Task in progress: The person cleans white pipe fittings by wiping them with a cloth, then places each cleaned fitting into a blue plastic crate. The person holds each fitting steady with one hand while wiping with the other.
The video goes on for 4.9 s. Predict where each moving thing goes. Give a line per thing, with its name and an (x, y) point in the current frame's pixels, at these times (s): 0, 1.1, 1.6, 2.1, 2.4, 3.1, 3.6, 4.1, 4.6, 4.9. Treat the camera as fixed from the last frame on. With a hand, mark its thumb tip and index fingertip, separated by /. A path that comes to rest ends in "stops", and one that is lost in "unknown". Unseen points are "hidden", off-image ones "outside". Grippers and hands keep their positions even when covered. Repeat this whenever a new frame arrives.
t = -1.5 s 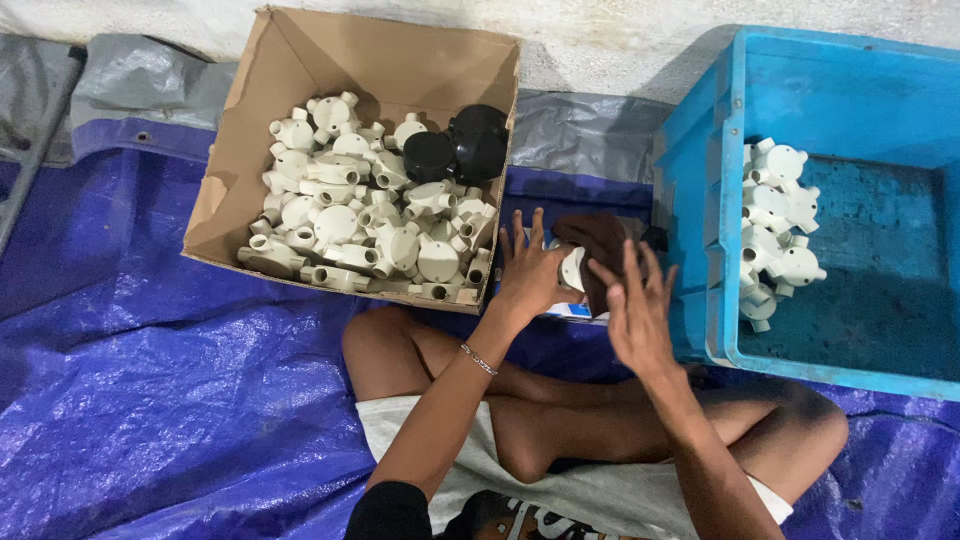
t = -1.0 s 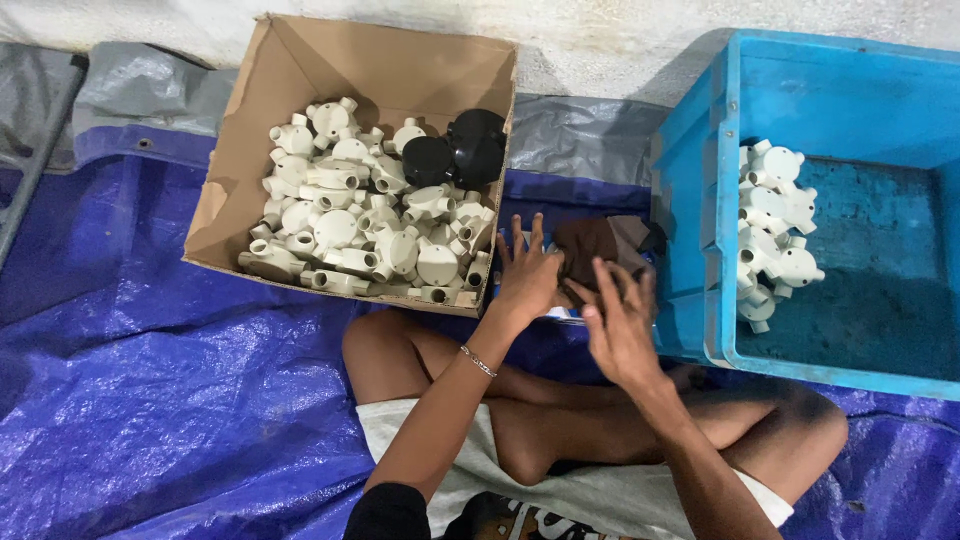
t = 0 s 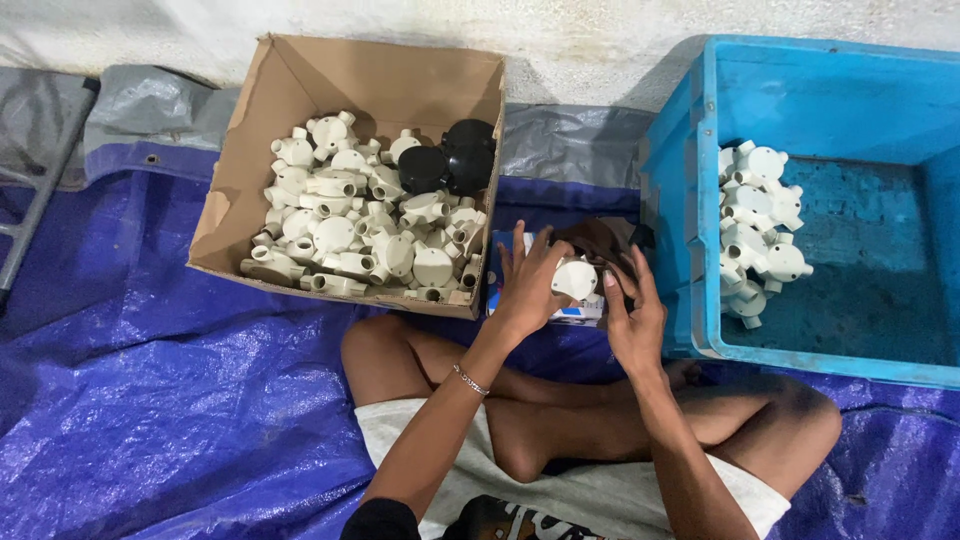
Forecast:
white plastic pipe fitting: (574, 279) (554, 272) (555, 272) (571, 267) (568, 272) (575, 276) (583, 267) (568, 273) (574, 272) (581, 272)
dark brown cloth: (600, 246) (593, 252) (596, 253) (603, 250) (601, 247) (603, 251) (623, 265) (603, 252) stops
left hand: (572, 302)/(572, 252) (568, 283)/(555, 265) (566, 283)/(555, 259) (584, 274)/(563, 258) (580, 285)/(563, 263) (578, 294)/(570, 267) (583, 283)/(566, 258) (583, 283)/(572, 260) (582, 283)/(575, 266) (592, 283)/(582, 263)
right hand: (612, 279)/(638, 245) (575, 295)/(596, 253) (583, 299)/(600, 259) (612, 284)/(639, 246) (606, 274)/(628, 233) (604, 272)/(622, 227) (660, 272)/(688, 240) (597, 277)/(620, 235) (604, 271)/(619, 229) (615, 271)/(630, 229)

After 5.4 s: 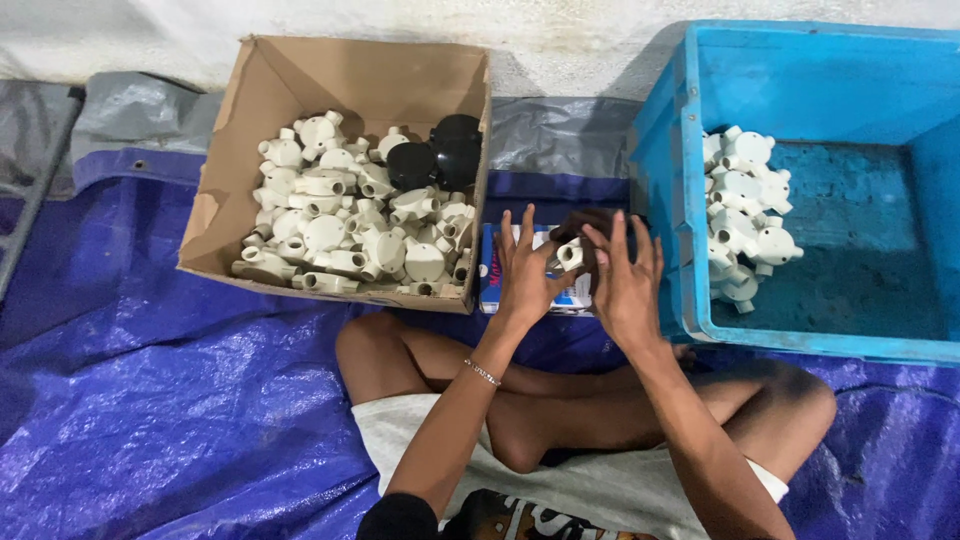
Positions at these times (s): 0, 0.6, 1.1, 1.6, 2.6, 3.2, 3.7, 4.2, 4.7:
dark brown cloth: (588, 240) (588, 243) (587, 242) (583, 246) (681, 245) (572, 270) stops
left hand: (575, 274)/(560, 250) (567, 274)/(556, 250) (552, 275)/(554, 251) (568, 274)/(558, 248) (558, 274)/(539, 263) (561, 284)/(551, 257) (566, 272)/(555, 252) (567, 271)/(549, 248) (562, 278)/(549, 247)
right hand: (600, 254)/(619, 212) (586, 276)/(601, 231) (580, 262)/(587, 218) (595, 246)/(608, 205) (762, 217)/(792, 173) (549, 240)/(563, 236) (575, 251)/(571, 239) (590, 257)/(583, 245) (586, 254)/(579, 243)

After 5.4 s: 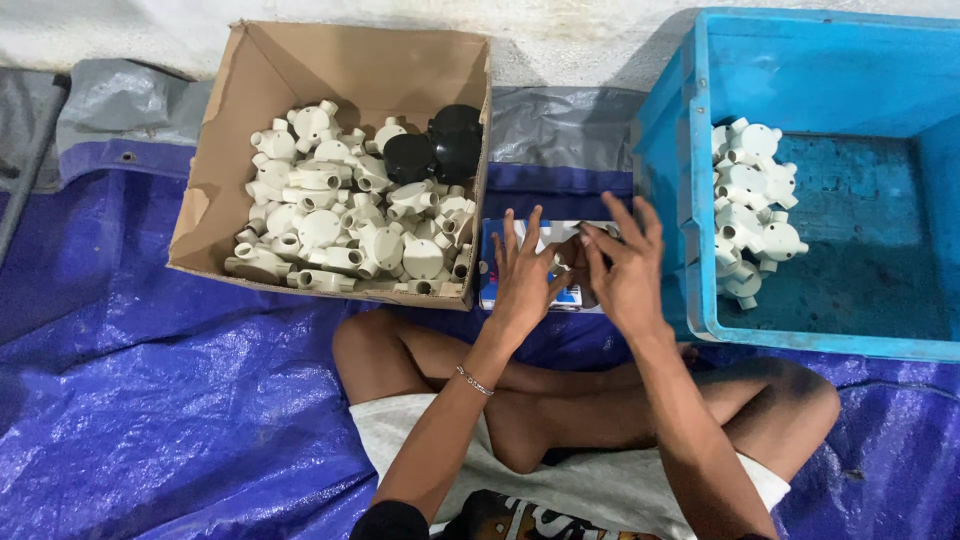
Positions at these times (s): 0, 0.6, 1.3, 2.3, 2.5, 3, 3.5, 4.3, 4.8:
dark brown cloth: (581, 262) (581, 259) (606, 271) (587, 262) (582, 261) (583, 254) (591, 255) (588, 246) (592, 246)
right hand: (589, 239)/(583, 229) (589, 247)/(582, 236) (626, 261)/(617, 249) (589, 245)/(591, 240) (577, 257)/(579, 252) (573, 232)/(579, 227) (586, 267)/(576, 254) (577, 256)/(577, 235) (586, 259)/(585, 238)

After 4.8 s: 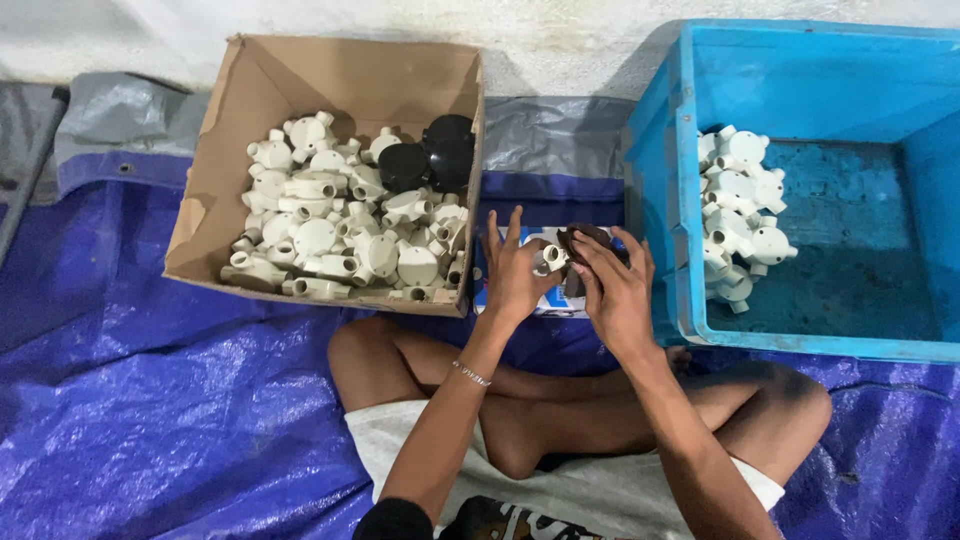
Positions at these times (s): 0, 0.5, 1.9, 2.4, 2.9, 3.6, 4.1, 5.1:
right hand: (577, 265)/(574, 244) (586, 278)/(589, 249) (578, 242)/(572, 225) (576, 252)/(573, 234) (576, 274)/(571, 259) (589, 264)/(585, 250) (591, 272)/(584, 256) (570, 245)/(566, 234)

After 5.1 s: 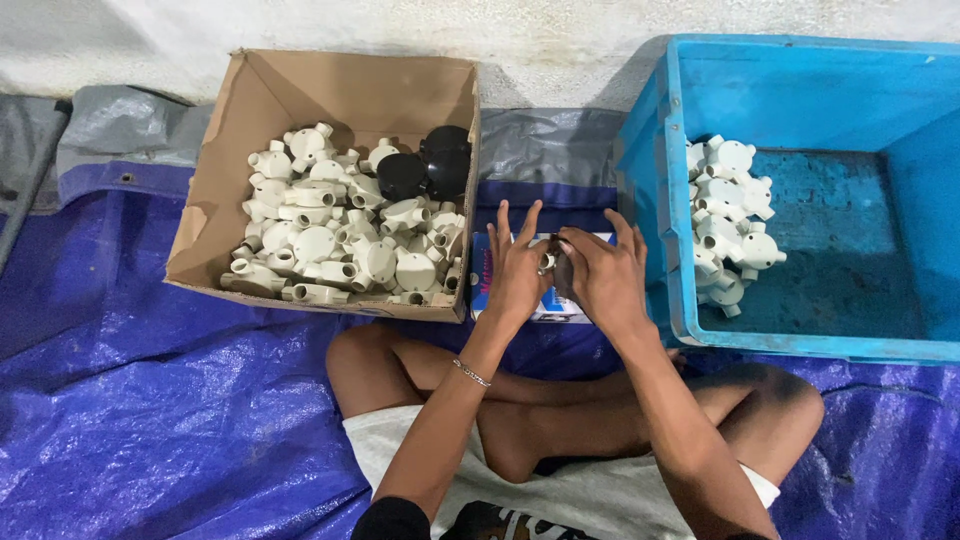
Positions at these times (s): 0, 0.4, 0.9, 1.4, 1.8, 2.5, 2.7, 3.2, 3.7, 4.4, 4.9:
white plastic pipe fitting: (549, 262) (543, 257) (549, 255) (532, 264) (530, 261) (526, 257) (532, 262) (530, 257) (551, 258) (561, 260) (552, 254)
dark brown cloth: (567, 268) (581, 268) (589, 273) (564, 256) (564, 258) (563, 257) (563, 257) (563, 257) (583, 268) (601, 273) (576, 262)
left hand: (554, 275)/(552, 249) (557, 271)/(546, 246) (560, 263)/(542, 242) (549, 274)/(541, 250) (546, 268)/(540, 250) (542, 270)/(536, 246) (542, 275)/(540, 255) (535, 282)/(534, 250) (549, 270)/(540, 250) stops
right hand: (566, 248)/(561, 237) (575, 273)/(567, 260) (609, 260)/(600, 241) (552, 261)/(548, 253) (556, 260)/(550, 248) (539, 287)/(540, 255) (561, 273)/(554, 244) (551, 277)/(542, 244) (568, 295)/(559, 267) (604, 252)/(605, 229) (571, 277)/(564, 264)

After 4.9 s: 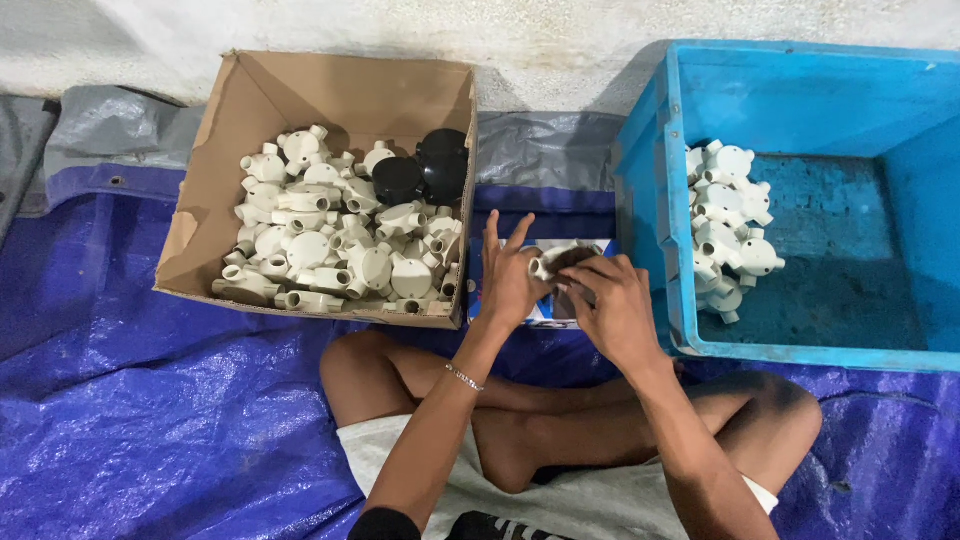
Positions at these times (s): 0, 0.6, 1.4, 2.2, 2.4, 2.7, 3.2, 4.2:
white plastic pipe fitting: (549, 262) (546, 274) (544, 262) (532, 248) (543, 248) (556, 256) (690, 220) (745, 262)
dark brown cloth: (574, 273) (573, 279) (588, 287) (581, 285) (567, 301) (590, 308) stops
left hand: (550, 284)/(542, 261) (552, 290)/(546, 263) (550, 285)/(528, 251) (524, 277)/(511, 228) (532, 273)/(518, 220) (543, 288)/(539, 226) (657, 247)/(673, 184) (731, 252)/(730, 261)
right hand: (569, 288)/(562, 274) (566, 268)/(559, 253) (599, 255)/(601, 247) (570, 258)/(591, 251) (570, 257)/(569, 267) (558, 298)/(571, 222) (685, 259)/(706, 183) (727, 275)/(731, 259)

